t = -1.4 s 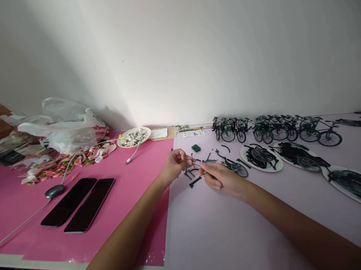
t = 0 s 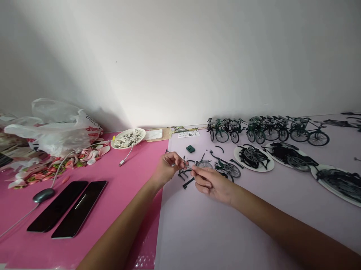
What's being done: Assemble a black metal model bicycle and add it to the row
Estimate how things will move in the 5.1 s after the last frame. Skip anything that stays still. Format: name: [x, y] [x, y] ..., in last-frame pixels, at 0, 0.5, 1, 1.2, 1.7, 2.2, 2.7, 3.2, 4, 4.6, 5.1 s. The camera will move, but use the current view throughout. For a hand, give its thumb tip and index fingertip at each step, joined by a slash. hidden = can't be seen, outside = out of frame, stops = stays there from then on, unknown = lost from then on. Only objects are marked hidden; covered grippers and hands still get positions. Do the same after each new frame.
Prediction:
right hand: [192, 165]/[194, 177] [191, 169]/[194, 177] [191, 171]/[192, 175] [190, 170]/[194, 180] [192, 163]/[189, 178] [192, 166]/[190, 174] [195, 170]/[188, 166] [192, 169]/[190, 178] [192, 170]/[192, 175] [192, 166]/[190, 180] [195, 166]/[206, 175]

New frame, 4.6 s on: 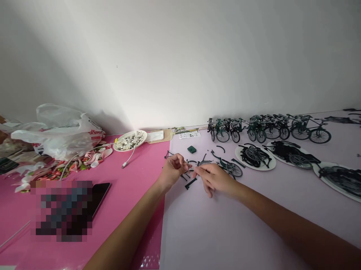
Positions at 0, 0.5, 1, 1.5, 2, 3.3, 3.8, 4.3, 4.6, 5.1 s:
left hand: [193, 166]/[180, 165] [194, 167]/[183, 166] [188, 161]/[180, 162] [189, 163]/[181, 162] [190, 169]/[183, 164] [192, 165]/[175, 165] stops
right hand: [194, 167]/[193, 180] [197, 166]/[208, 175] [196, 167]/[195, 168] [197, 169]/[192, 167] [196, 171]/[197, 176] [194, 165]/[200, 178] [195, 164]/[195, 177] [196, 168]/[198, 181] [195, 163]/[199, 181] [196, 162]/[197, 177]

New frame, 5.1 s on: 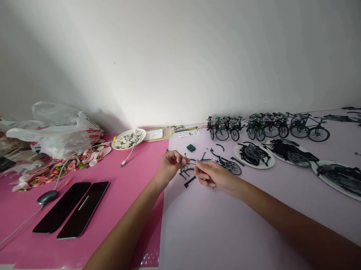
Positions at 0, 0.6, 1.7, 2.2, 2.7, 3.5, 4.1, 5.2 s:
miniature chain and pedal crank assembly: [191, 164] [191, 167] [193, 161] [196, 166] [197, 166] [194, 166] [197, 170] [199, 170]
left hand: [191, 161]/[178, 164] [192, 166]/[178, 167] [191, 161]/[182, 161] [195, 165]/[186, 163] [194, 162]/[192, 159] [194, 170]/[188, 160] [190, 162]/[189, 159] [169, 161]/[170, 159]
right hand: [195, 160]/[196, 175] [196, 166]/[196, 177] [197, 163]/[194, 166] [190, 176]/[191, 160] [192, 173]/[194, 159] [196, 168]/[189, 167] [192, 175]/[192, 174] [193, 171]/[192, 171]

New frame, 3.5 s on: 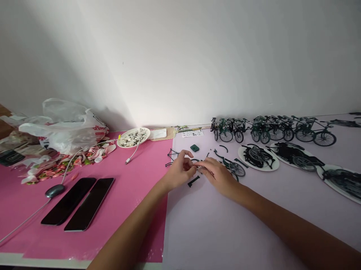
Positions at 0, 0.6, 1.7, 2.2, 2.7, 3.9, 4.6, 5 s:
dark metal model bicycle frame: [173, 154] [173, 154] [174, 152] [179, 146] [188, 149] [193, 151] [191, 151] [186, 153]
left hand: [199, 169]/[192, 159] [194, 161]/[193, 159] [172, 160]/[174, 158] [178, 157]/[182, 156] [186, 164]/[191, 162] [190, 166]/[196, 164] [190, 165]/[196, 163] [192, 164]/[194, 161]
right hand: [200, 168]/[193, 166] [196, 174]/[195, 173] [197, 171]/[196, 171] [198, 170]/[197, 168] [199, 169]/[196, 166] [201, 168]/[198, 167] stops

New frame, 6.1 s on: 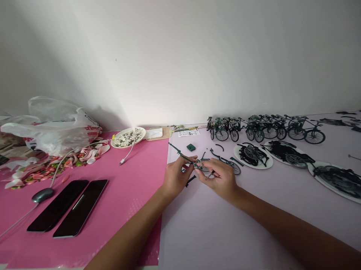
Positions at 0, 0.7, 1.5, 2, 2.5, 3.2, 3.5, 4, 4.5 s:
miniature chain and pedal crank assembly: [202, 167] [202, 167] [202, 168] [201, 167] [202, 167] [199, 168] [198, 167] [193, 162] [194, 169]
dark metal model bicycle frame: [182, 154] [183, 155] [184, 151] [188, 149] [195, 149] [191, 151] [193, 152] [196, 155] [200, 158]
left hand: [193, 164]/[194, 163] [194, 164]/[195, 163] [188, 165]/[191, 164] [187, 164]/[192, 162] [198, 171]/[196, 165] [191, 160]/[189, 166] [191, 160]/[188, 168] [190, 161]/[187, 169] [183, 156]/[191, 171]
right hand: [198, 169]/[199, 168] [199, 168]/[199, 169] [199, 166]/[194, 164] [198, 166]/[195, 164] [198, 166]/[196, 166] [196, 167]/[193, 167] [195, 168]/[193, 167] [202, 162]/[198, 159] [193, 175]/[195, 173]

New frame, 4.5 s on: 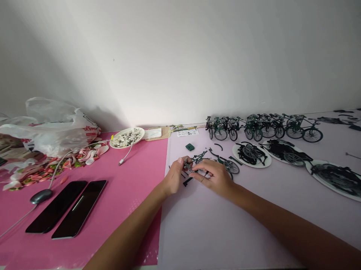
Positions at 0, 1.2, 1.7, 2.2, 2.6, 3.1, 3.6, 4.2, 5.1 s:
left hand: [181, 156]/[190, 171] [190, 162]/[192, 171] [191, 163]/[191, 172] [182, 156]/[192, 171] [180, 156]/[192, 172] [183, 157]/[193, 172] [186, 159]/[192, 173] stops
right hand: [191, 174]/[193, 173] [192, 173]/[194, 174] [192, 174]/[194, 174] [191, 175]/[192, 171] [192, 172]/[191, 170] [193, 171]/[191, 170] [194, 171]/[191, 170] [194, 171]/[191, 171] [200, 159]/[198, 156]

